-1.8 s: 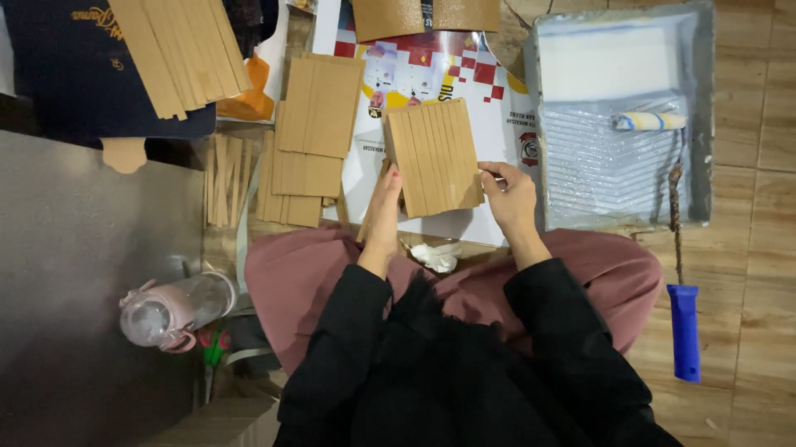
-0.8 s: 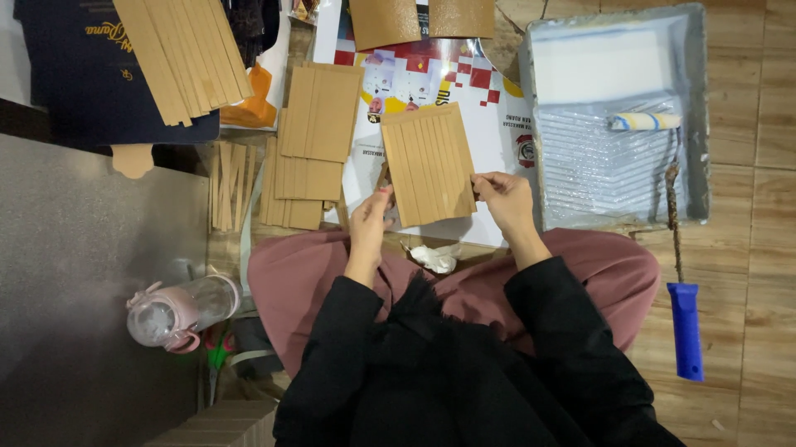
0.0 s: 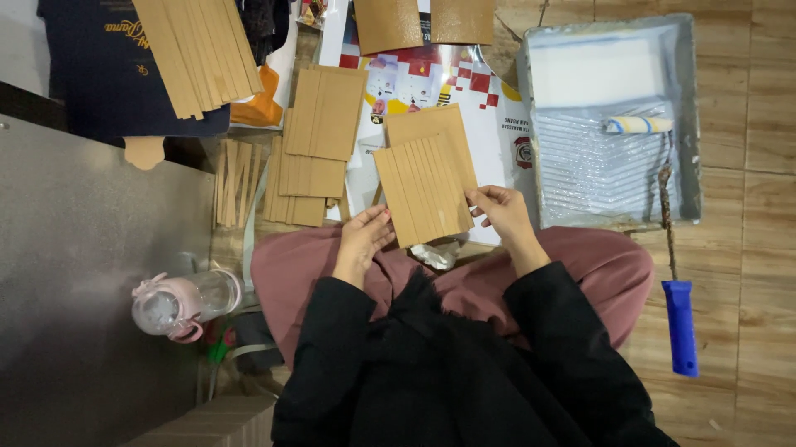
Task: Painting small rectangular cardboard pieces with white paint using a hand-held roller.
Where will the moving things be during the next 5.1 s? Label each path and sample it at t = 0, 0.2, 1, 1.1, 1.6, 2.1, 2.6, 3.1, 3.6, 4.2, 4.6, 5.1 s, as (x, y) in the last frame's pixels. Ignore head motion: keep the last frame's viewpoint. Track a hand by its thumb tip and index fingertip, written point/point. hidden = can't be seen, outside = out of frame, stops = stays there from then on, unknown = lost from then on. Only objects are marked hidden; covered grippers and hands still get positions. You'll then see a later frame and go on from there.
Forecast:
cardboard piece with strips: (423, 191) (425, 194) (351, 186) (335, 186) (330, 148) (328, 150) (329, 148) (328, 148) (325, 154) stops
glossy rectangular cardboard piece: (463, 21) (463, 21) (463, 21) (463, 21) (463, 21) (463, 21) outside outside (470, 44) (441, 170) (444, 177) (444, 177)
left hand: (388, 213)/(385, 208) (390, 218)/(388, 212) (314, 227)/(314, 216) (297, 226)/(297, 217) (302, 178)/(302, 170) (305, 175)/(303, 170) (294, 163)/(288, 157) (291, 160)/(287, 151) (289, 161)/(281, 148) (400, 217)/(415, 195) (419, 221)/(431, 208) (406, 232)/(391, 197)
right hand: (471, 194)/(468, 196) (472, 198)/(470, 201) (468, 211)/(459, 207) (468, 210)/(460, 207) (483, 197)/(478, 191) (479, 70)/(470, 72) (479, 43)/(471, 43) (488, 22)/(487, 26) (484, 111)/(489, 110) (457, 229)/(456, 224) (600, 229)/(602, 213) (659, 264)/(680, 243)

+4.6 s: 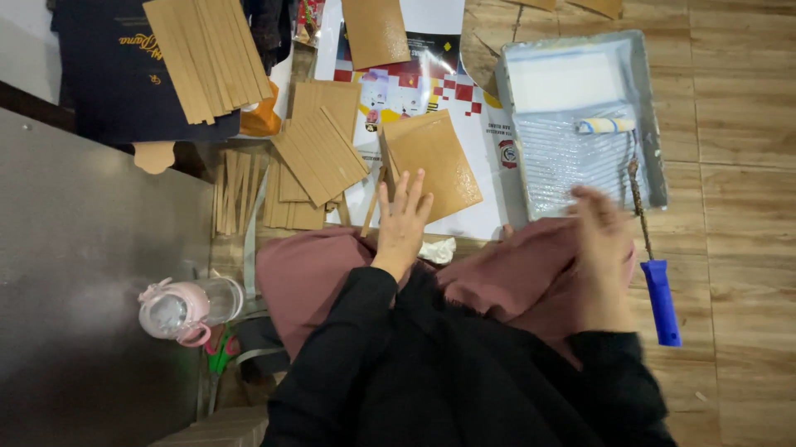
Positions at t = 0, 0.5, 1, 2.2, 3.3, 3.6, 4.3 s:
paint roller with blue handle: (639, 207) (640, 211) (646, 208) (662, 202) (491, 224) (519, 271) (508, 265)
left hand: (417, 210)/(428, 196) (404, 223)/(389, 189) (415, 225)/(394, 189) (426, 229)/(398, 187) (430, 231)/(391, 191) (429, 230)/(391, 194) (428, 235)/(383, 193)
right hand: (582, 206)/(583, 191) (636, 244)/(651, 224) (652, 231)/(650, 209) (667, 229)/(661, 189) (515, 271)/(491, 229) (550, 326)/(525, 279) (540, 322)/(515, 273)

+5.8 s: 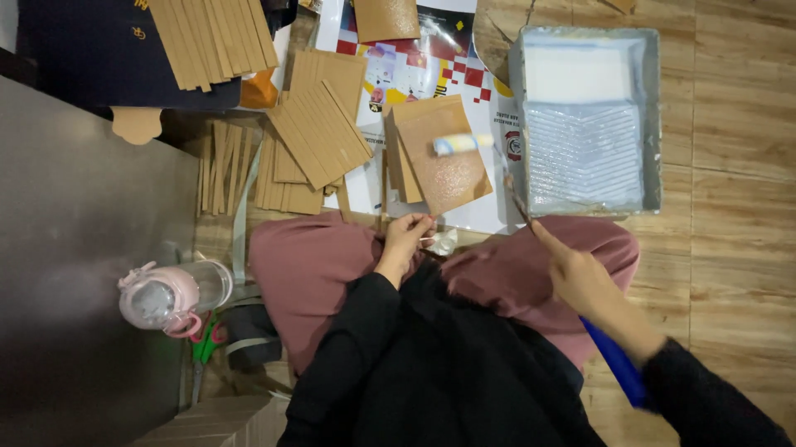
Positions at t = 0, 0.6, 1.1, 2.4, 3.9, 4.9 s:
paint roller with blue handle: (530, 223) (535, 255) (534, 266) (507, 222) (523, 273) (624, 210)
left hand: (431, 220)/(431, 219) (419, 215)/(419, 214) (415, 212)/(417, 213) (411, 213)/(411, 210) (410, 212)/(411, 212) (419, 211)/(420, 216)
right hand: (557, 267)/(536, 224) (565, 307)/(543, 263) (550, 322)/(541, 272) (533, 271)/(511, 228) (561, 323)/(530, 277) (650, 222)/(654, 210)

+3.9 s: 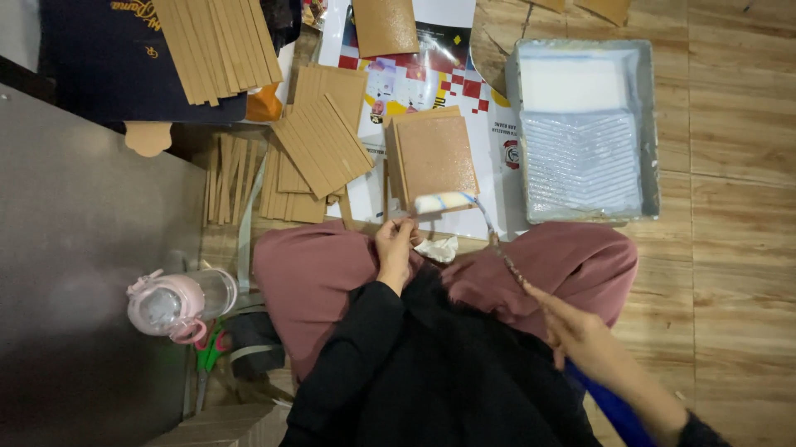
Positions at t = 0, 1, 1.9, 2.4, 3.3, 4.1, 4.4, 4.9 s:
glossy rectangular cardboard piece: (438, 164) (444, 166) (445, 158) (438, 140) (484, 15) stops
glossy rectangular cardboard piece: (386, 25) (386, 25) (386, 25) (386, 25) (386, 25) (389, 9) (385, 10) (422, 73)
paint roller with blue handle: (522, 281) (622, 218) stops
left hand: (410, 221)/(411, 222) (419, 221)/(420, 225) (422, 218)/(422, 218) (417, 208)/(420, 207) (417, 201)/(427, 201) (416, 205)/(425, 207) (415, 201)/(426, 204) (416, 210)/(430, 209)
right hand: (560, 329)/(528, 284) (647, 229)/(651, 217) (497, 192)/(489, 189) (497, 163)/(491, 164) (460, 62)/(462, 52) (384, 34)/(425, 21) (394, 28)/(414, 23) (472, 101)/(472, 95)

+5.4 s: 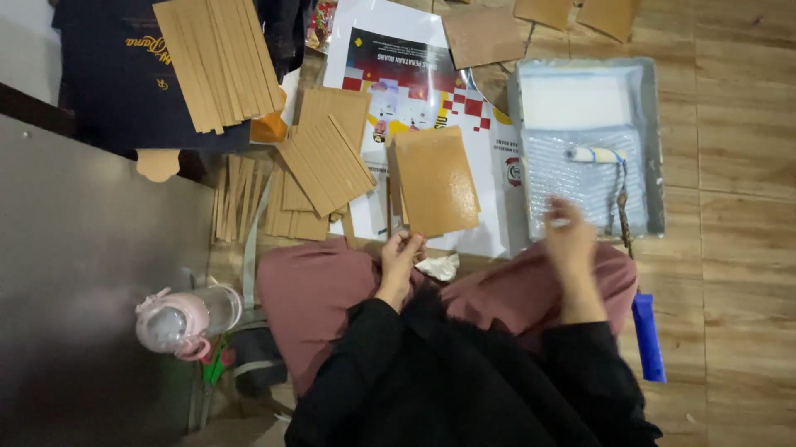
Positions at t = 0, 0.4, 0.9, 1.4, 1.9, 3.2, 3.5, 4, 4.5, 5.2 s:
paint roller with blue handle: (627, 238) (629, 241) (667, 244) (516, 262) (489, 275) (467, 225) (500, 282) (507, 254) (502, 243) (519, 288)
right hand: (549, 216)/(554, 203) (630, 270)/(635, 254) (662, 263)/(655, 246) (532, 309)/(527, 270) (510, 326)/(493, 280) (490, 271)/(469, 228) (532, 343)/(507, 290) (529, 301)/(510, 260) (522, 290)/(506, 250) (546, 342)/(525, 292)

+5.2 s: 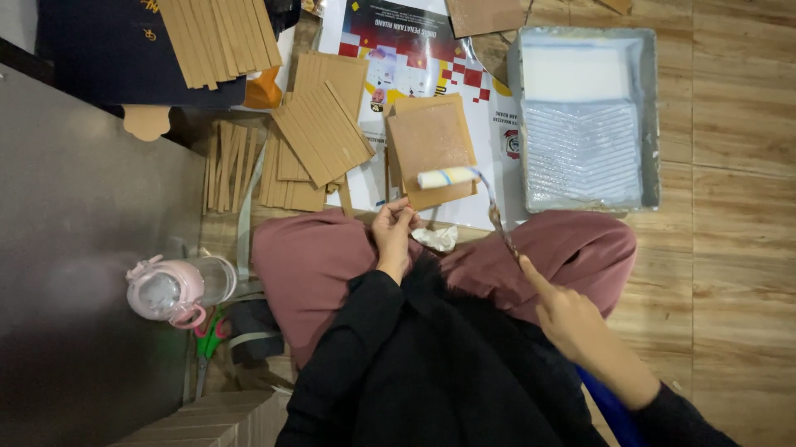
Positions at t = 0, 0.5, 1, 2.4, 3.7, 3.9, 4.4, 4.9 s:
paint roller with blue handle: (517, 256) (533, 283) (507, 215) (496, 252) (525, 270) (514, 259) (480, 190) (527, 226)
left hand: (409, 208)/(408, 202) (408, 208)/(406, 201) (408, 210)/(406, 201) (393, 208)/(395, 202) (374, 206)/(383, 196) (405, 207)/(404, 200) (415, 208)/(411, 202) (414, 208)/(409, 201)
right hand: (545, 305)/(525, 257) (563, 334)/(540, 282) (528, 254)/(511, 219) (524, 304)/(502, 255) (557, 326)/(535, 272) (542, 305)/(523, 260) (500, 232)/(485, 193) (546, 265)/(523, 219)

